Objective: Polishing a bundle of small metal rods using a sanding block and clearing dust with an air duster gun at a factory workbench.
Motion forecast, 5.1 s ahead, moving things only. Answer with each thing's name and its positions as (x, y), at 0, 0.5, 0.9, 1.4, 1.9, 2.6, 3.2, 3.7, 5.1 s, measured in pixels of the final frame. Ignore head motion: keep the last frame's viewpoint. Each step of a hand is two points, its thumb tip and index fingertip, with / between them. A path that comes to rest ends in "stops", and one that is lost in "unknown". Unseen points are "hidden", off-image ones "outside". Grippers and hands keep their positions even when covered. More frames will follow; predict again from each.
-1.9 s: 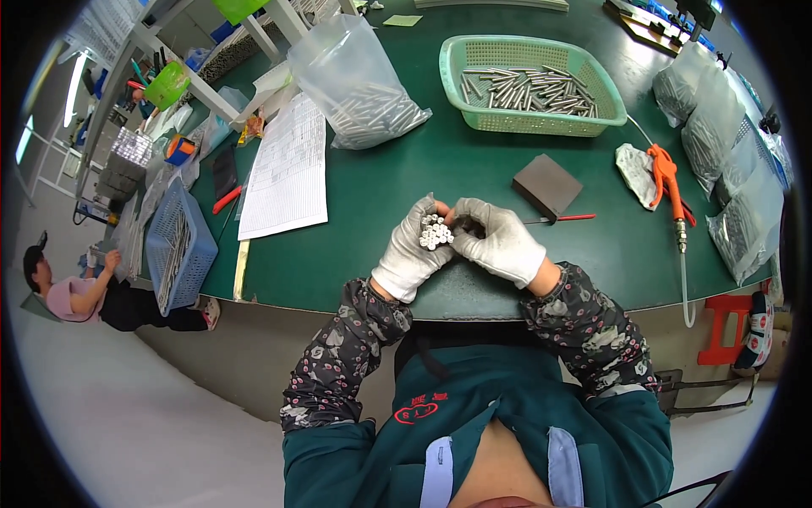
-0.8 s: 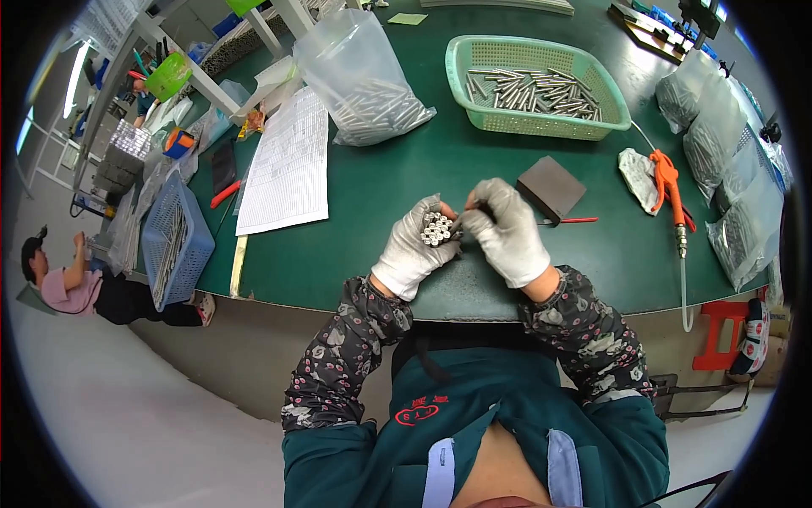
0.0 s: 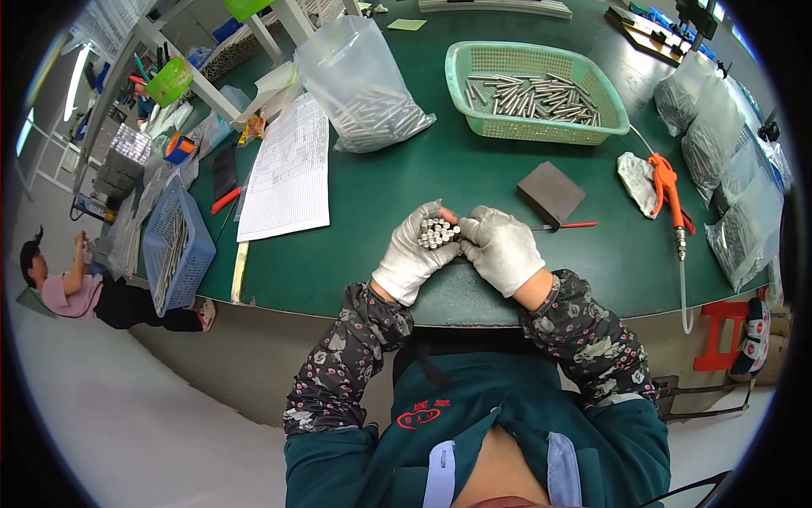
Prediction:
bundle of small metal rods: (438, 232) (434, 233) (435, 228) (420, 226) (445, 261) (460, 227) (453, 210) (449, 198) (453, 195)
left hand: (460, 248)/(448, 208) (466, 241)/(427, 175) (457, 246)/(445, 201) (423, 211)/(416, 191) (468, 240)/(467, 208) (487, 228)/(497, 200) (482, 246)/(486, 204) (471, 213)/(468, 195) (463, 202)/(474, 192)
right hand: (467, 243)/(463, 231) (441, 218)/(438, 210) (494, 179)/(487, 180) (446, 240)/(440, 214) (448, 264)/(428, 216) (473, 234)/(458, 179) (462, 233)/(450, 198) (538, 97)/(540, 91) (504, 196)/(495, 185)

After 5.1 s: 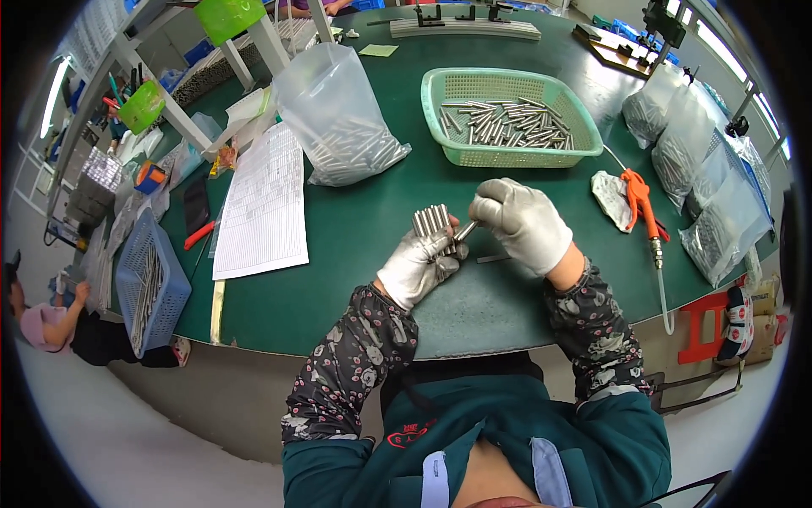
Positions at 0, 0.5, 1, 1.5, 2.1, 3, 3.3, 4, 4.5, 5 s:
small metal rod: (464, 231) (469, 206) hidden hidden hidden hidden hidden hidden hidden hidden
left hand: (444, 232)/(454, 221) (455, 236)/(456, 216) (458, 243)/(455, 222) (458, 251)/(463, 221) (465, 261)/(466, 226) (416, 205)/(429, 212) (421, 204)/(434, 215) (407, 204)/(423, 213) (435, 233)/(422, 202) (432, 216)/(431, 206)
right hand: (485, 225)/(477, 214) (472, 230)/(466, 204) (466, 231)/(465, 219) (452, 269)/(434, 211) (449, 261)/(429, 211) (452, 244)/(451, 221) (452, 240)/(453, 221) (453, 239)/(451, 220) (465, 238)/(472, 227) (468, 238)/(472, 229)

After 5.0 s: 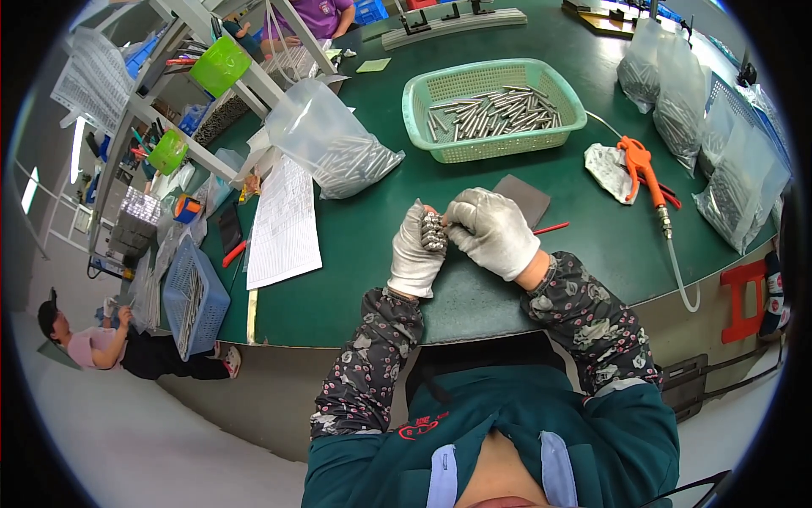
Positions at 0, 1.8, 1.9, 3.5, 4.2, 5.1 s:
dark brown sanding block: (523, 202) (502, 204) (502, 204) (453, 204) (450, 207) (458, 205)
left hand: (426, 216)/(425, 206) (433, 223)/(430, 208) (438, 227)/(430, 206) (455, 242)/(447, 210) (459, 248)/(446, 210) (460, 250)/(448, 213)
right hand: (450, 232)/(452, 222) (503, 229)/(514, 173) (503, 228)/(512, 175) (463, 230)/(449, 191) (455, 236)/(438, 199) (459, 231)/(448, 187)

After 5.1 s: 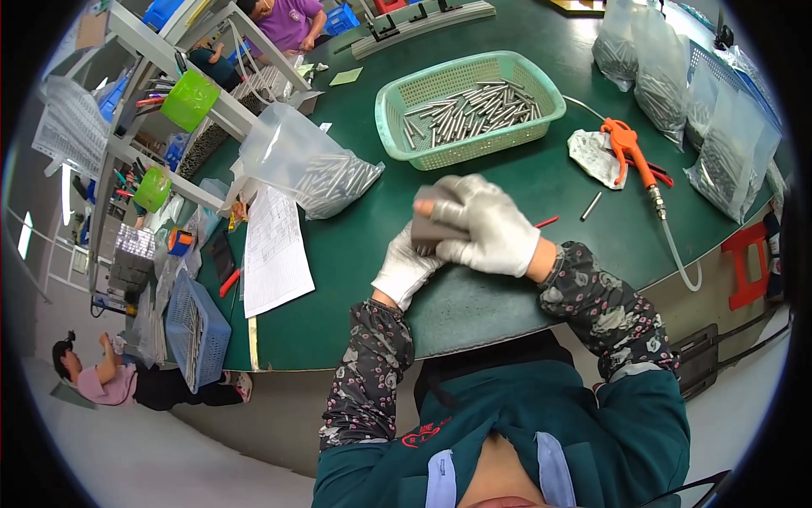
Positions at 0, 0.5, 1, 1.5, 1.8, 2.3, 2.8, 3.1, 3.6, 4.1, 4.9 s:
dark brown sanding block: (439, 218) (466, 207) (492, 196) (492, 196) (492, 196) (492, 196) (492, 196) (492, 196) (492, 196) (492, 196) (474, 198)
right hand: (449, 238)/(433, 195) (466, 230)/(459, 208) (458, 242)/(452, 230) (459, 243)/(455, 233) (457, 242)/(454, 233) (462, 237)/(459, 231) (445, 231)/(442, 225) (448, 225)/(448, 221) (449, 221)/(454, 214) (569, 195)/(567, 188) (485, 214)/(485, 172)

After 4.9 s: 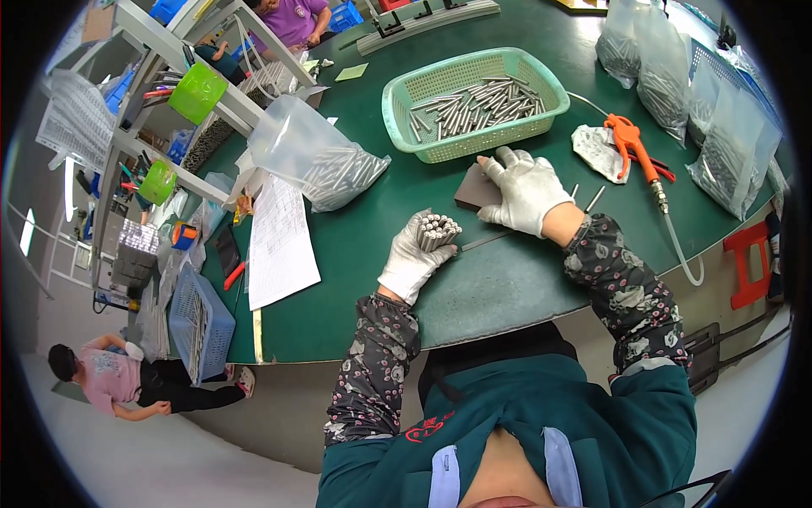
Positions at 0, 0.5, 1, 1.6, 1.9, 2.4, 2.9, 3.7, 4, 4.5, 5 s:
dark brown sanding block: (480, 188) (466, 204) (492, 185) (503, 186) stops
left hand: (455, 250)/(434, 212) (459, 247)/(441, 208) (456, 250)/(436, 213) (453, 251)/(438, 211) (455, 250)/(441, 211) (448, 243)/(430, 210) (420, 220)/(425, 214) (434, 229)/(426, 213) (434, 231)/(423, 212) (440, 238)/(421, 210) (443, 244)/(424, 210)
right hand: (489, 207)/(489, 165) (477, 229)/(458, 187) (500, 207)/(497, 180) (457, 243)/(453, 229) (448, 237)/(445, 223) (449, 240)/(459, 230) (454, 232)/(456, 236) (454, 239)/(450, 233) (451, 239)/(448, 232) (446, 235)/(448, 227) (449, 241)/(453, 228)

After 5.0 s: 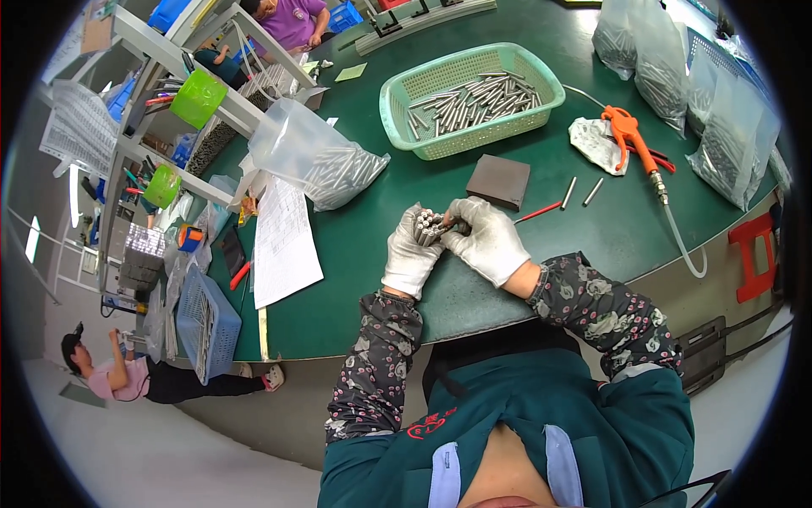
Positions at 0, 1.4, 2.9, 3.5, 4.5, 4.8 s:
bundle of small metal rods: (429, 226) (429, 225) (432, 226) (411, 255) (465, 359) (475, 361)
orange air duster gun: (625, 131) (625, 131) (625, 131) (618, 125) (591, 355) (589, 386)
left hand: (444, 240)/(424, 206) (447, 237)/(430, 208) (450, 239)/(430, 209) (438, 271)/(419, 239) (481, 371)/(469, 346) (488, 372)/(479, 347)
right hand: (449, 236)/(452, 223) (443, 229)/(442, 218) (457, 211)/(454, 208) (604, 133)/(606, 120) (591, 391)/(578, 360) (590, 405)/(585, 392)

